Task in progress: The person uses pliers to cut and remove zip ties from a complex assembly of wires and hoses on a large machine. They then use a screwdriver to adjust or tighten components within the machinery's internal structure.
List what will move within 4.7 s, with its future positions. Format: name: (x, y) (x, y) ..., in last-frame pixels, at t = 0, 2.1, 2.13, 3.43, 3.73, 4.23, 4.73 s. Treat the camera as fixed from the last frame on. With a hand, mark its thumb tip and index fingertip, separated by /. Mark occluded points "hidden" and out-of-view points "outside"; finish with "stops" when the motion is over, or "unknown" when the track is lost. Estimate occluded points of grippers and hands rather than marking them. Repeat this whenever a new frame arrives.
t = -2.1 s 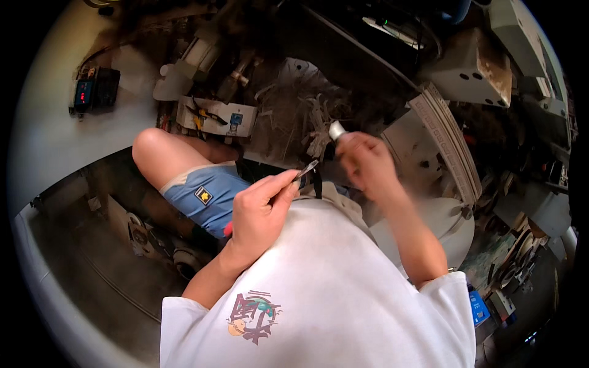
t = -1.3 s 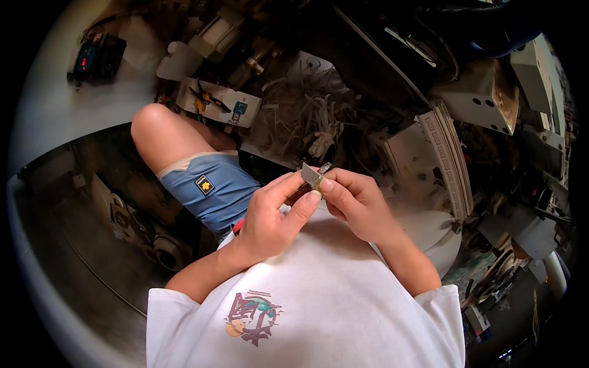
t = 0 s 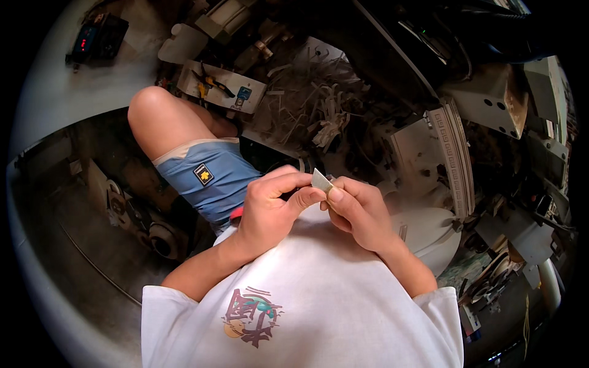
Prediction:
red-handled screwdriver: (238, 213) (274, 161) (269, 157) (333, 111) (375, 110) (428, 65) (412, 39)
yellow utility knife: (326, 185) (321, 165) (323, 163) (381, 251) hidden hidden hidden
left hand: (323, 193)/(319, 186) (265, 89)/(277, 86) (261, 87)/(273, 84) (307, 17)/(315, 24) (333, 19)/(341, 27) outside outside
right hand: (332, 191)/(325, 208) (302, 173)/(308, 165) (305, 169)/(311, 162) (404, 200)/(408, 195) (381, 128)/(378, 112) (428, 66)/(429, 65) (409, 39)/(408, 47)

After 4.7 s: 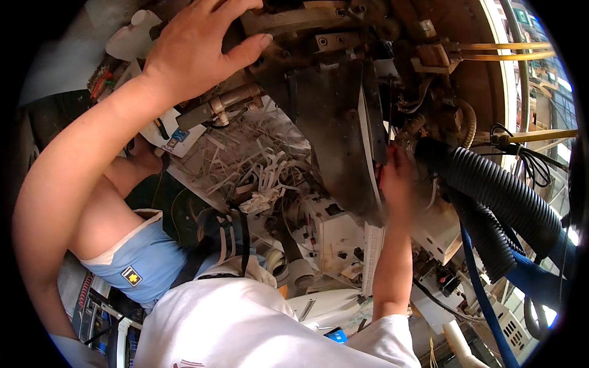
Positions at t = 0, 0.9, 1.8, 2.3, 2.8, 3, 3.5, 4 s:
right hand: (387, 148)/(381, 151) (389, 149)/(384, 149) (390, 148)/(383, 154) (392, 143)/(383, 155) (396, 140)/(386, 158) (394, 144)/(386, 161) stops

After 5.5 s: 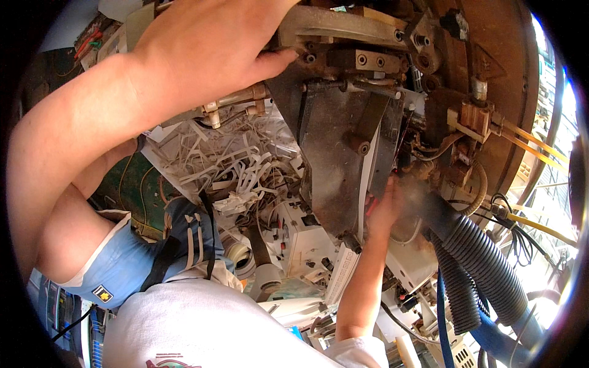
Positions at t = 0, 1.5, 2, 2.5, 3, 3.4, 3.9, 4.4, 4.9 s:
red-handled screwdriver: (393, 171) (393, 170) (393, 171) (386, 169) (384, 189) (373, 270) (261, 257) (253, 251) (243, 246)
left hand: (281, 49)/outside (279, 50)/outside (279, 47)/outside (282, 51)/outside (263, 166)/(253, 133) (225, 204)/(213, 188) (214, 207)/(204, 190) (220, 202)/(212, 196) (223, 206)/(221, 202)
right hand: (392, 175)/(381, 184) (391, 175)/(383, 175) (391, 175)/(383, 174) (385, 170)/(376, 169) (383, 190)/(375, 192) (366, 275)/(363, 267) (259, 266)/(265, 256) (252, 257)/(258, 246) (242, 252)/(249, 239)

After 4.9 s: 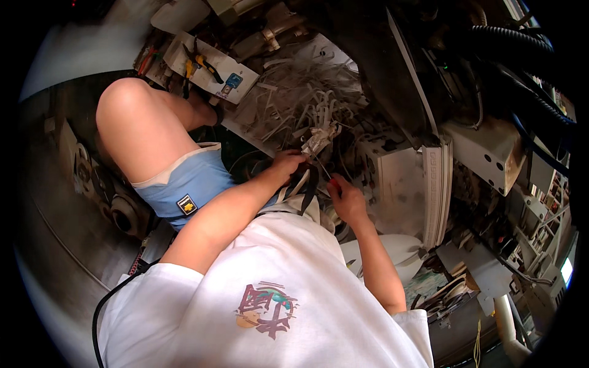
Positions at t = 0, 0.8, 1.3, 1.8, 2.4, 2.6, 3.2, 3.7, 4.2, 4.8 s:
red-handled screwdriver: (330, 180) (341, 195) (360, 195) (356, 187) (374, 202) (384, 206) (406, 202) (398, 201) (423, 192) (452, 116)
left hand: (306, 155)/(305, 154) (300, 148)/(294, 147) (298, 154)/(298, 155) (294, 150)/(289, 146) (329, 158)/(325, 152) (316, 110)/(313, 118) (341, 165)/(353, 143) (311, 158)/(316, 156) (317, 133)/(311, 127) (329, 129)/(322, 127)
right hand: (330, 186)/(335, 173) (344, 198)/(346, 187) (366, 204)/(353, 202) (354, 198)/(362, 185) (377, 214)/(386, 199) (386, 221)/(397, 205) (411, 213)/(424, 199) (416, 214)/(418, 201) (428, 211)/(436, 196) (451, 126)/(452, 122)

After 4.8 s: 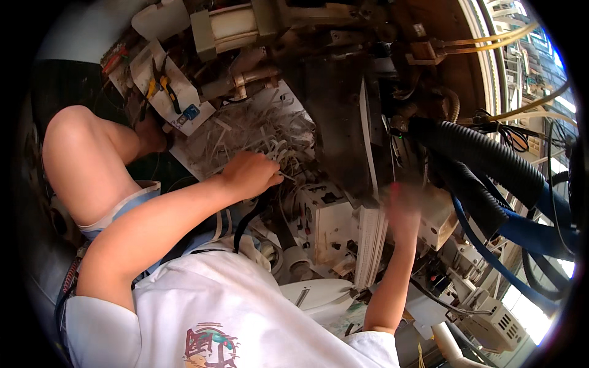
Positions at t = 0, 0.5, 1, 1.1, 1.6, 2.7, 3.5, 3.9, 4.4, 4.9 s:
red-handled screwdriver: (394, 179) (388, 140) (389, 134) stops
left hand: (274, 182)/(267, 177) (249, 172)/(242, 164) (237, 23)/outside (223, 39)/(228, 14) (153, 108)/(163, 106) (148, 113)/(159, 112) (150, 111)/(162, 109) (149, 112)/(161, 111) stops
right hand: (392, 189)/(393, 184) (385, 140)/(382, 137) (388, 136)/(380, 135) (391, 136)/(383, 135) (388, 136)/(384, 139) (386, 141)/(384, 144) stops

